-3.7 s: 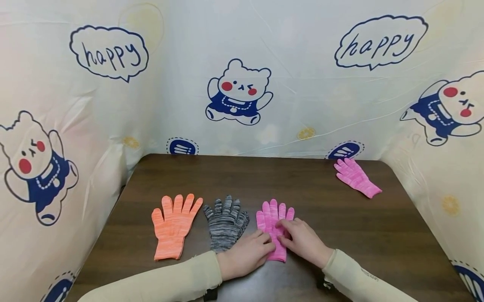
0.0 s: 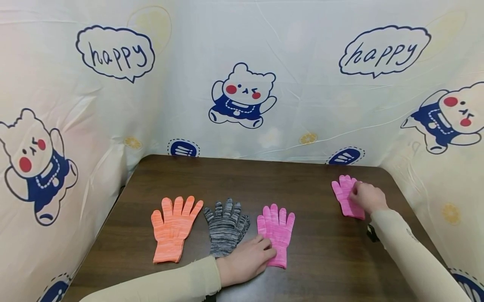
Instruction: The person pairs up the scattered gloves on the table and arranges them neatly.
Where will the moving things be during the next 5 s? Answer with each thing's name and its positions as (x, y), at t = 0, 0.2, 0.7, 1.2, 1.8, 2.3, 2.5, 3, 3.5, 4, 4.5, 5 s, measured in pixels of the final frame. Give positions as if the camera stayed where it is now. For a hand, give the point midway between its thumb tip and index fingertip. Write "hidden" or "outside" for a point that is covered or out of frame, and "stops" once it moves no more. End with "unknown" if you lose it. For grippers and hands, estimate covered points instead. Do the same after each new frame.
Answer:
pink knit glove: (349, 197) (346, 199) (341, 205) (331, 213) (323, 231) (319, 242) stops
left hand: (265, 261) (265, 261) (266, 261) (266, 261) (266, 261) (266, 261) (265, 261) (266, 261) (266, 261) (268, 261) (284, 265) (301, 269)
right hand: (347, 197) (345, 197) (339, 204) (330, 211) (321, 228) (318, 239) (316, 240) (314, 240) (315, 239) (316, 236) (319, 224) (316, 213)

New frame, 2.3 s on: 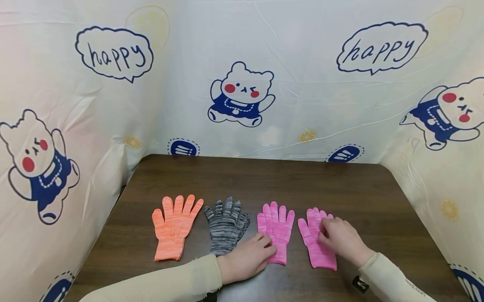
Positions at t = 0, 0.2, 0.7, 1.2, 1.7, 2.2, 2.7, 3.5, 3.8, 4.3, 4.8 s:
left hand: (266, 258) (265, 258) (265, 258) (265, 258) (268, 258) (283, 261) (301, 265) (314, 270) (312, 270) stops
right hand: (317, 236) (316, 237) (313, 237) (314, 236) (315, 233) (318, 221) (315, 211) (311, 209) stops

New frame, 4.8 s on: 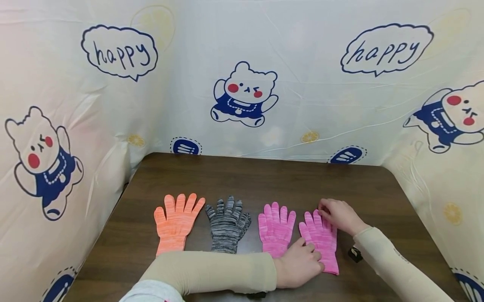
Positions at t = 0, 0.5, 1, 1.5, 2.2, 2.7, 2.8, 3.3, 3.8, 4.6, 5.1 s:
pink knit glove: (321, 240) (321, 238) (319, 234) (314, 230) (299, 226) (287, 227) (285, 227) (280, 229) (276, 232) stops
left hand: (310, 272) (308, 270) (305, 264) (300, 261) (283, 258) (273, 259) (272, 260) (266, 262) (263, 262) (267, 261) (267, 262)
right hand: (313, 213) (316, 210) (316, 205) (311, 200) (296, 197) (284, 197) (282, 197) (276, 200) (272, 204) (278, 208) (281, 209)

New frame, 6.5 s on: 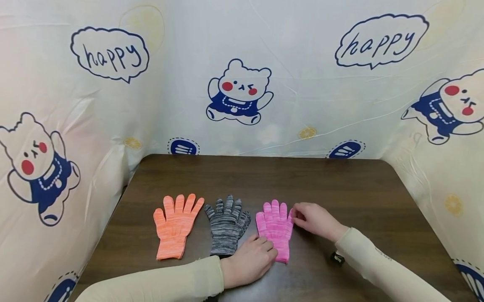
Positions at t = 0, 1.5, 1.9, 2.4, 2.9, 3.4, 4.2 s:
left hand: (266, 260) (269, 221) (268, 217) (263, 208) (258, 219) (254, 214) (261, 212)
right hand: (285, 221) (280, 243) stops

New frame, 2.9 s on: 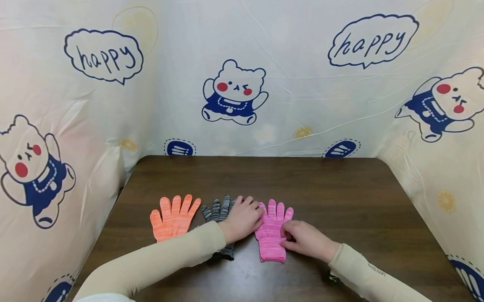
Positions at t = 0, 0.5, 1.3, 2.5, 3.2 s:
left hand: (255, 218) (251, 214) (257, 211) (265, 216) unknown

